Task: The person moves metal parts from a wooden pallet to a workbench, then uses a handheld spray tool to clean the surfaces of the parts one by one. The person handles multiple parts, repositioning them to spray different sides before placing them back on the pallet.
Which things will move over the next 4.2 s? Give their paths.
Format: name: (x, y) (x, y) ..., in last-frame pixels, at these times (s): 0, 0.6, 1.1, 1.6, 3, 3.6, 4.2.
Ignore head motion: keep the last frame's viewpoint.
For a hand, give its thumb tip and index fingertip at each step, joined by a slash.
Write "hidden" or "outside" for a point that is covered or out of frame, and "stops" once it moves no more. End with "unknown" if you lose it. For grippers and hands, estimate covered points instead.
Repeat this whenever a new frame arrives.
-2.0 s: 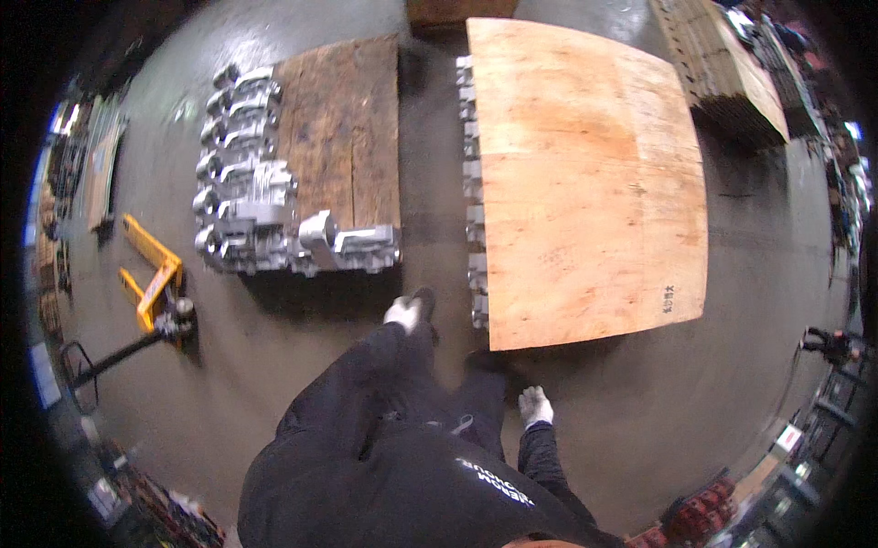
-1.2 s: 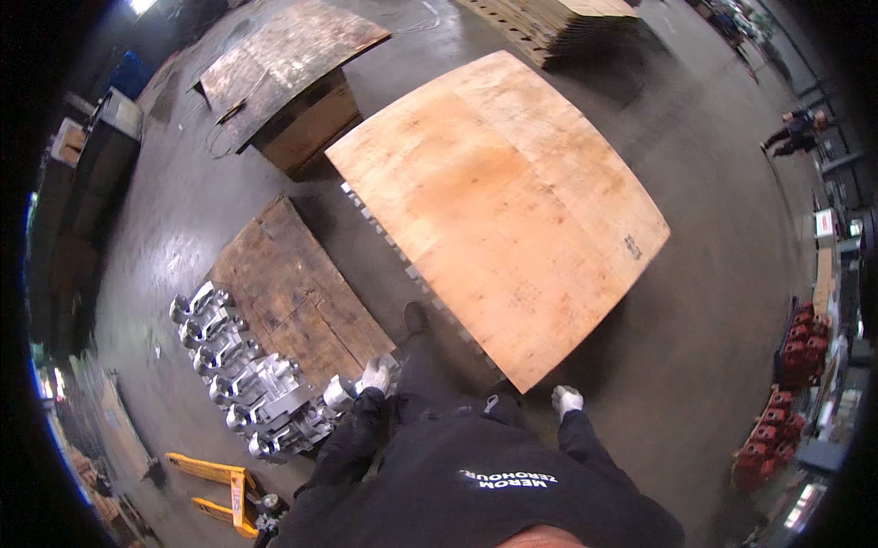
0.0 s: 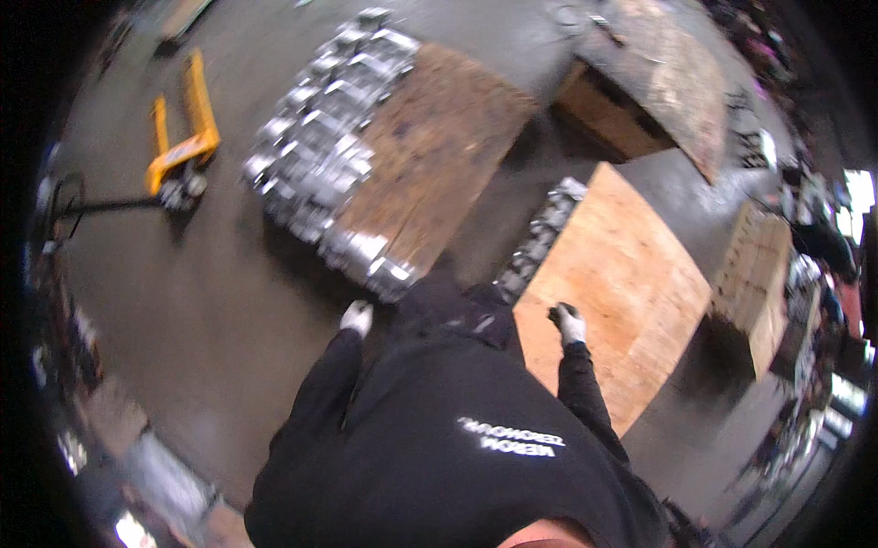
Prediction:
silver metal casting: (368, 263) (368, 263) (368, 263) (371, 268) (627, 48) (633, 49) (637, 63)
left hand: (367, 306)/(363, 305) (381, 310)/(379, 307) (477, 347)/(475, 346) (511, 368)/(511, 363) (635, 42)/(620, 42) (645, 49)/(630, 40) (423, 165)/(411, 183)
right hand: (559, 305)/(557, 303) (521, 200)/(522, 203) (379, 231)/(382, 225) (364, 270)/(370, 257) (655, 63)/(656, 68) (668, 86)/(677, 93) (670, 69)/(683, 77)

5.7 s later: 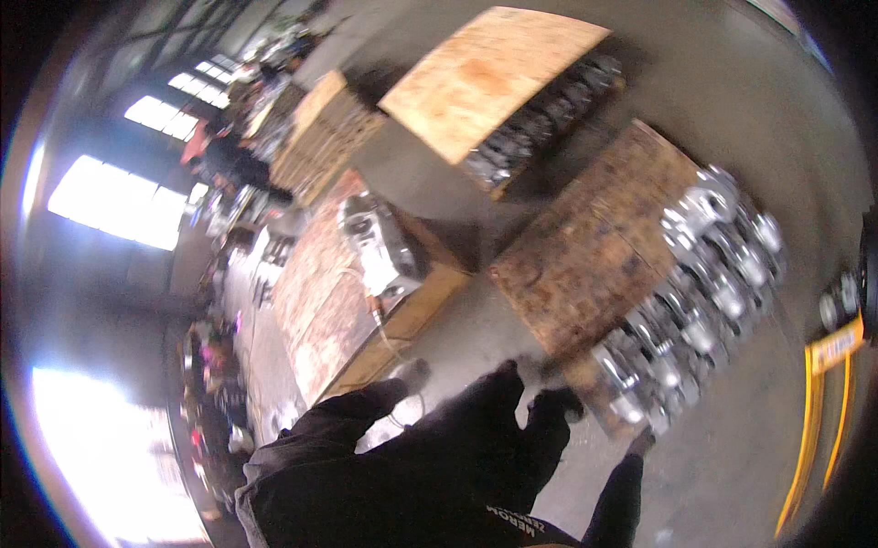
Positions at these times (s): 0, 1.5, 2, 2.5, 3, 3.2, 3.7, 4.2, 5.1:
silver metal casting: (630, 386) (572, 446) (368, 401) (319, 361) (321, 368) (321, 368) (341, 370) (329, 364) (288, 388)
orange air blow gun with long nozzle: (375, 307) (375, 307) (375, 307) (375, 307) (375, 307) (385, 302) (351, 323) (304, 394) (301, 440)
left hand: (429, 376)/(426, 379) (406, 519)/(409, 524) (373, 463)/(380, 464) (394, 518)/(399, 518) (317, 467)/(323, 468) (291, 423)/(297, 425) (307, 391)/(311, 394) (317, 382)/(323, 384) (316, 463)/(320, 459)
right hand: (648, 419)/(647, 425) (582, 448)/(597, 440) (362, 387)/(377, 387) (316, 350)/(316, 350) (382, 315)/(392, 306) (393, 311)/(406, 302) (361, 325)/(369, 318) (315, 397)/(324, 386) (309, 444)/(318, 437)

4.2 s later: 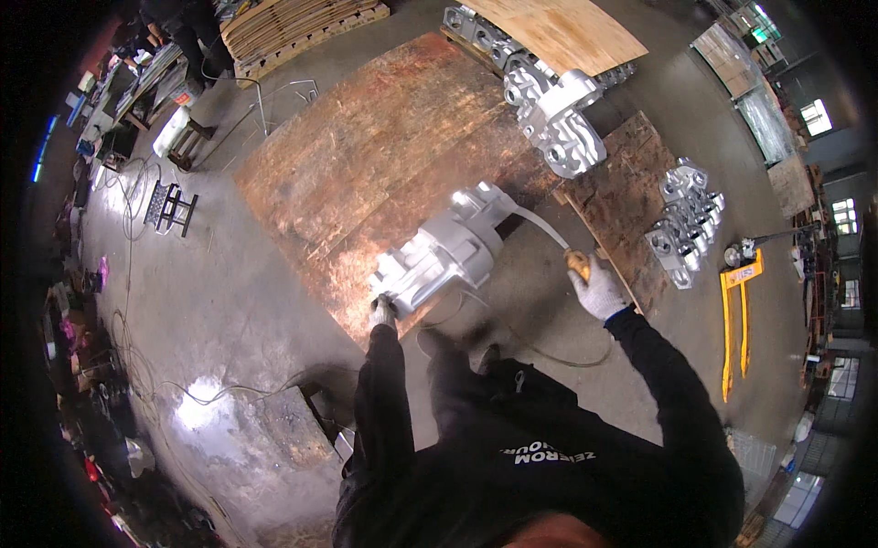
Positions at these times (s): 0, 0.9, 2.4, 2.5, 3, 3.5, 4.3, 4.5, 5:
silver metal casting: (443, 251) (482, 277) (470, 261) stops
orange air blow gun with long nozzle: (579, 266) (541, 362) (483, 418) (486, 416) (463, 410) (452, 408) (458, 403) (462, 401) (453, 402)
left hand: (378, 292)/(386, 294) (380, 440)/(377, 431) (486, 258)/(489, 212) (479, 256)/(482, 208) (479, 257)/(483, 204) (470, 251)/(478, 198) (473, 253)/(478, 199) (472, 253)/(478, 199) (466, 247)/(467, 190)
right hand: (573, 273)/(591, 252) (525, 371)/(535, 352) (481, 421)/(476, 418) (477, 417)/(467, 420) (460, 404)/(450, 419) (450, 405)/(440, 416) (454, 398)/(445, 411) (455, 397)/(446, 408) (447, 391)/(439, 398)

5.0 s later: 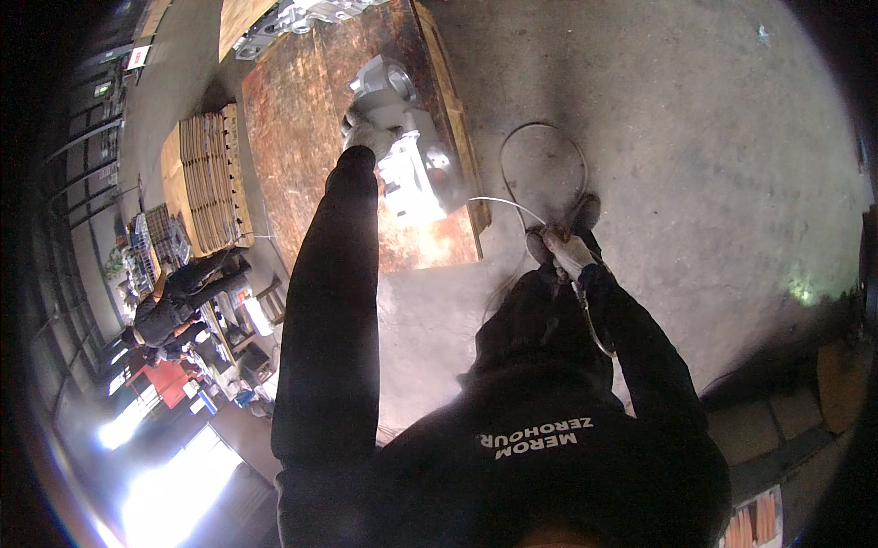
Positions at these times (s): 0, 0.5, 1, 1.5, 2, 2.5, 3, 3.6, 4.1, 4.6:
orange air blow gun with long nozzle: (554, 237) (539, 223) (566, 207) (530, 182) (516, 179) (524, 180) (537, 159) (545, 178) (536, 186) (533, 133)
left hand: (396, 134)/(344, 114) (396, 143)/(342, 118) (406, 138)/(350, 115) (409, 138)/(348, 118) (400, 144)/(350, 123) (393, 149)/(339, 126) (392, 150)/(343, 125) (395, 150)/(344, 123) (404, 135)/(349, 115) (366, 114)/(341, 124)
right hand: (541, 233)/(546, 244) (529, 220)/(536, 235) (554, 208)/(558, 224) (520, 183)/(530, 203) (513, 175)/(518, 189) (515, 175)/(523, 194) (518, 166)/(524, 166) (540, 183)/(541, 178) (539, 181)/(544, 180) (529, 150)/(529, 143)

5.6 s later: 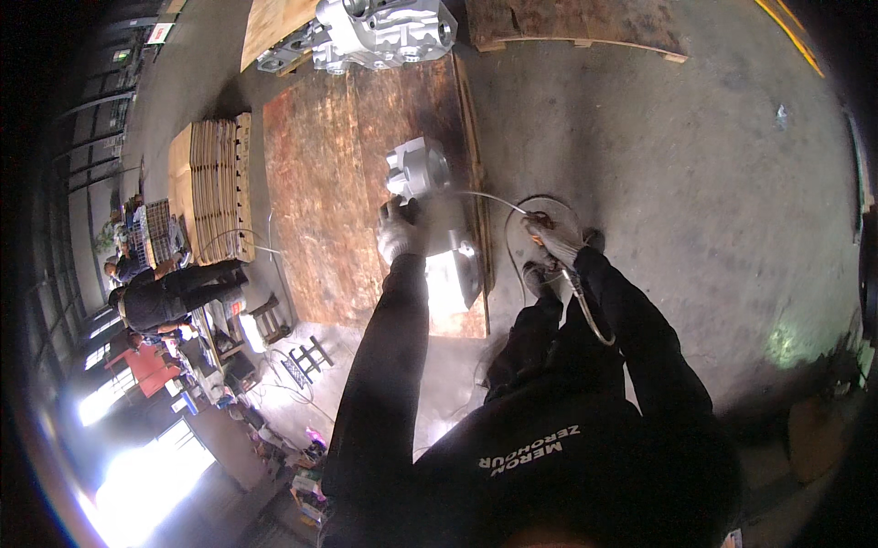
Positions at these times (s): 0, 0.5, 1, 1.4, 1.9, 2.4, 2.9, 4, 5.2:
silver metal casting: (438, 222) (436, 215) (434, 218) (428, 224) (430, 222) (432, 219) (432, 215) (437, 208) (421, 242)
orange air blow gun with long nozzle: (536, 225) (529, 217) (515, 207) (510, 191) (538, 191) (517, 174) (542, 183) (531, 172) (577, 168)
left hand: (418, 206)/(400, 199) (420, 203)/(406, 197) (422, 207)/(402, 198) (421, 211)/(400, 201) (417, 205)/(403, 199) (416, 206)/(405, 198) (416, 205)/(405, 200) (418, 205)/(407, 201) (438, 206)/(415, 192)
right hand: (532, 217)/(535, 235) (521, 215)/(529, 234) (506, 213)/(507, 202) (502, 190)/(507, 184) (532, 189)/(536, 194) (510, 169)/(524, 190) (534, 176)/(545, 196) (517, 176)/(518, 171) (568, 165)/(568, 163)

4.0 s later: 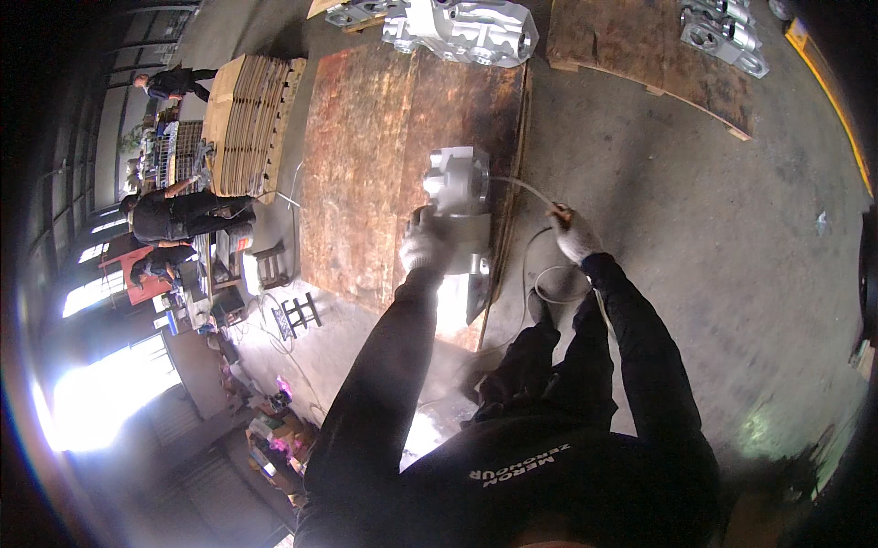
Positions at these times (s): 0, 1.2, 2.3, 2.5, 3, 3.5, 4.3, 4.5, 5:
silver metal casting: (460, 230) (436, 257) (452, 245) (451, 258) (450, 264) (455, 262) (447, 267) (450, 269) (440, 277)
orange air blow gun with long nozzle: (560, 215) (605, 221) (611, 277) (610, 300) (561, 310) (555, 314) (546, 319) (542, 323) (579, 322)
left hand: (442, 223)/(432, 215) (461, 228)/(442, 208) (425, 272)/(426, 270) (409, 287)/(418, 280) (438, 318)/(399, 263) (438, 316)/(406, 260) (437, 315)/(405, 261) (437, 314)/(406, 260) (455, 306)/(429, 258)
right hand: (545, 216)/(547, 210) (597, 216)/(598, 213) (600, 286)/(600, 274) (601, 297)/(602, 290) (554, 313)/(551, 320) (548, 315)/(550, 318) (545, 332)/(555, 317) (538, 332)/(541, 318) (570, 323)/(572, 310)

